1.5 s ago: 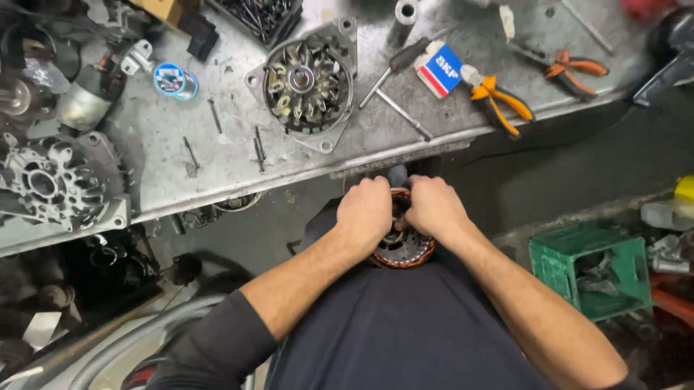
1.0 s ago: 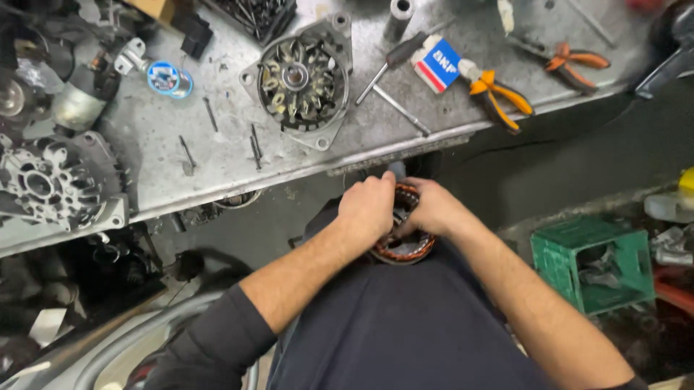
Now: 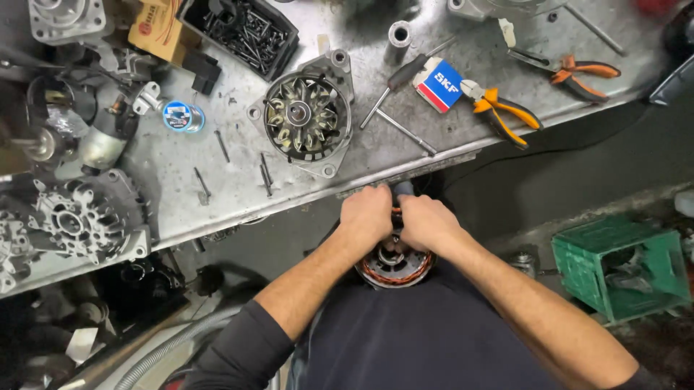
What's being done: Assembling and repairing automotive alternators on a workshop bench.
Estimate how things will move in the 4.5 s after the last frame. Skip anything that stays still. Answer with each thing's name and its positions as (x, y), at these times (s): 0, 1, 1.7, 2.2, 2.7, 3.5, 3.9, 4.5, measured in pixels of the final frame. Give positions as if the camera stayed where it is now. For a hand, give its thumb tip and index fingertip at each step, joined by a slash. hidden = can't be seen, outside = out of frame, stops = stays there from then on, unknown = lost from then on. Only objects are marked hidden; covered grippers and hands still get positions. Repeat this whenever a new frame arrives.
alternator rear housing with copper stator: (394, 252) (364, 223) (355, 262) (368, 262) (364, 263) (368, 267) (379, 259) (372, 262)
long steel socket: (397, 42) (397, 42) (406, 63) (364, 270) (362, 303) (366, 277) (368, 289) (388, 263)
left hand: (385, 215)/(383, 200) (332, 200)/(368, 163) (351, 201)/(374, 196) (364, 163)/(390, 196) (354, 170)/(378, 201) (356, 164)/(385, 201) (350, 151)/(387, 188) (335, 149)/(380, 194)
right hand: (405, 242)/(405, 209) (409, 137)/(415, 124) (440, 52)/(462, 44) (372, 271)/(374, 241) (369, 306)/(360, 278) (376, 278)/(374, 249) (376, 297)/(369, 265) (387, 264)/(390, 237)

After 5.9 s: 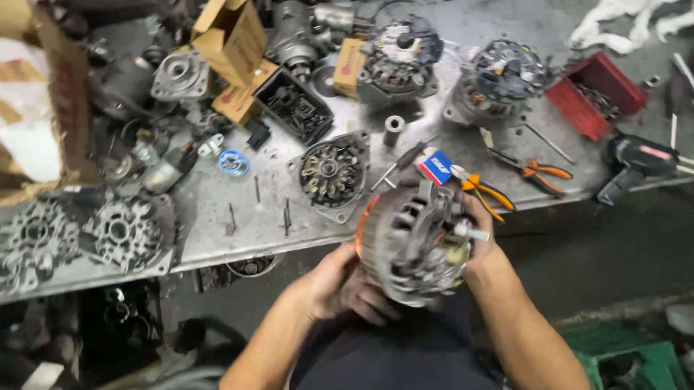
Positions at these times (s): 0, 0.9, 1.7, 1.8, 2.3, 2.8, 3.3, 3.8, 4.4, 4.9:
alternator rear housing with copper stator: (415, 245) (427, 285) (426, 253) (425, 248) (419, 233) (448, 251) (438, 193) (404, 165) (401, 160) (421, 169)
left hand: (360, 242)/(398, 260) (411, 259)/(434, 255) (397, 239)/(424, 235) (400, 239)/(425, 233) (412, 232)/(413, 216) (309, 218)/(314, 206) (305, 161)/(291, 152) (315, 172)/(297, 156) (320, 182)/(309, 162) (346, 209)/(313, 162)
right hand: (465, 206)/(428, 192) (413, 229)/(373, 264) (477, 222)/(433, 202) (474, 217)/(432, 200) (482, 217)/(441, 201) (439, 167)/(406, 158) (418, 138)/(394, 131) (380, 149)/(368, 141) (377, 143)/(365, 132) (402, 150)/(389, 142)

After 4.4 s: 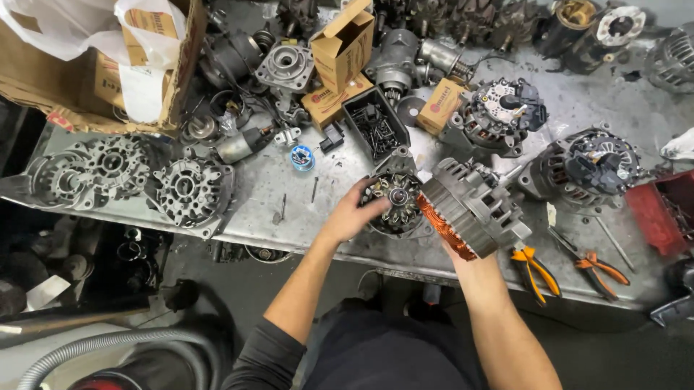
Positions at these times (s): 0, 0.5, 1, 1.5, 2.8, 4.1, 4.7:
alternator rear housing with copper stator: (468, 210) (484, 225) (494, 243) (502, 258) (518, 272) (411, 220) (399, 228)
alternator front housing with rotor: (395, 199) (397, 205) (399, 207) (399, 206) (398, 224) hidden (403, 230)
left hand: (383, 204)/(375, 181) (398, 237)/(381, 183) (394, 240)/(386, 183) (398, 236)/(390, 181) (395, 257)/(381, 195) (367, 217)/(372, 176) (361, 225)/(359, 195)
right hand: (452, 187)/(442, 173) (473, 202)/(460, 189) (494, 223)/(478, 209) (511, 241)/(493, 224) (531, 267)/(502, 246) (458, 226)/(457, 191) (428, 231)/(436, 191)

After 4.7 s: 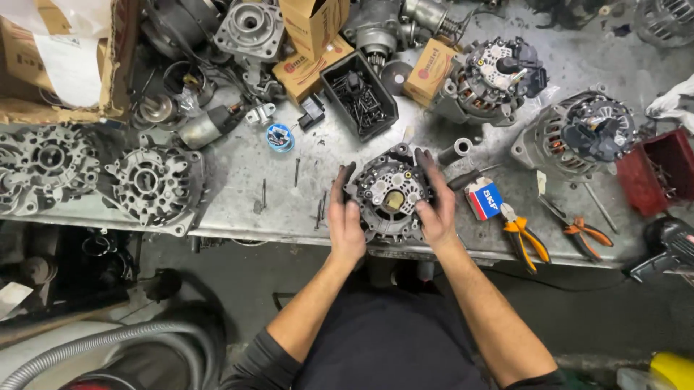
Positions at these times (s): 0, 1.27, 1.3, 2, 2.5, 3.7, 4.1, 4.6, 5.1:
alternator rear housing with copper stator: (390, 197) (390, 196) (390, 195) (391, 195) (391, 192) (389, 190) (385, 189) (381, 179) (381, 180)
alternator front housing with rotor: (390, 199) (390, 199) (390, 199) (390, 199) (390, 199) (390, 192) (385, 190) (380, 179) (380, 181)
left hand: (351, 198)/(345, 165) (359, 167)/(360, 163) (359, 166)/(361, 162) (356, 170)/(365, 168) (356, 168)/(362, 166) (348, 162)/(353, 161) (351, 170)/(354, 167) (367, 224)/(340, 167) (363, 221)/(343, 165)
right hand: (421, 199)/(426, 155) (417, 156)/(402, 165) (416, 157)/(401, 167) (412, 153)/(398, 163) (416, 154)/(406, 152) (420, 144)/(401, 149) (408, 138)/(396, 151) (412, 204)/(414, 172) (404, 218)/(406, 173)

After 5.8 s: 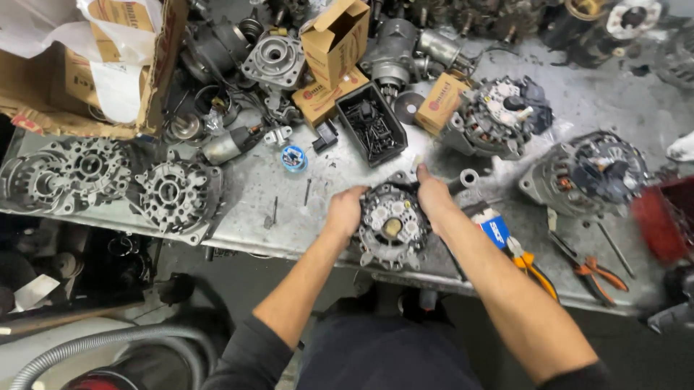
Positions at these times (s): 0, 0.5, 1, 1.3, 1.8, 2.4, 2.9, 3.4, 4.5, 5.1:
T-handle socket wrench: (455, 263) (455, 263) (455, 263) (461, 259) (469, 254) (483, 287) (506, 287) (518, 294) (454, 300) (486, 244)
left hand: (361, 193)/(366, 190) (361, 198)/(366, 192) (355, 219)/(355, 202) (358, 211)/(366, 200) (352, 214)/(361, 203) (356, 216)/(363, 205) (356, 219)/(361, 205) (357, 220)/(361, 207) (356, 222)/(359, 207) (368, 200)/(379, 200)
right hand: (422, 167)/(415, 184) (412, 165)/(407, 181) (419, 179)/(406, 193) (445, 235)/(439, 233) (468, 262)/(480, 258) (489, 304)/(479, 313) (490, 303)/(482, 317) (502, 313)/(495, 322) (470, 316)/(480, 320) (499, 255)/(501, 260)

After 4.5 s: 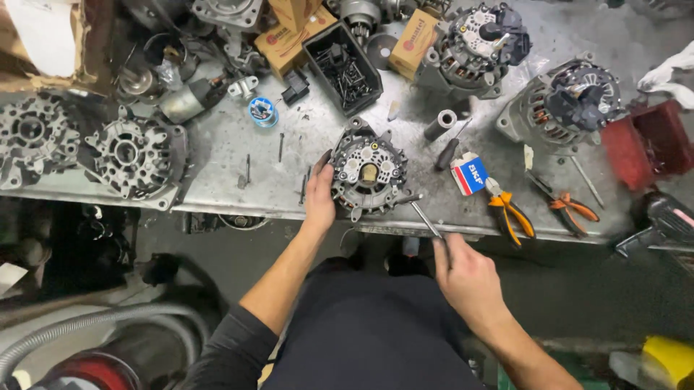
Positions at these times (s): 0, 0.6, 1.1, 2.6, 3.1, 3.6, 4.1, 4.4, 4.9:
T-handle socket wrench: (426, 220) (457, 158) (478, 170) (432, 223) (500, 148) (473, 139) (475, 150) stops
left hand: (328, 165)/(331, 151) (338, 142)/(350, 142) (323, 175)/(317, 163) (340, 200)/(318, 173) (283, 143)/(284, 130) (312, 204)/(311, 193) (307, 157)/(322, 151) (307, 175)/(300, 168) (297, 185)/(294, 177)
right hand: (445, 243)/(454, 246) (470, 180)/(473, 187) (489, 198)/(486, 204) (445, 247)/(449, 247) (498, 166)/(506, 172) (466, 172)/(488, 163) (424, 204)/(439, 187) (422, 208)/(437, 192) (389, 224)/(398, 208)

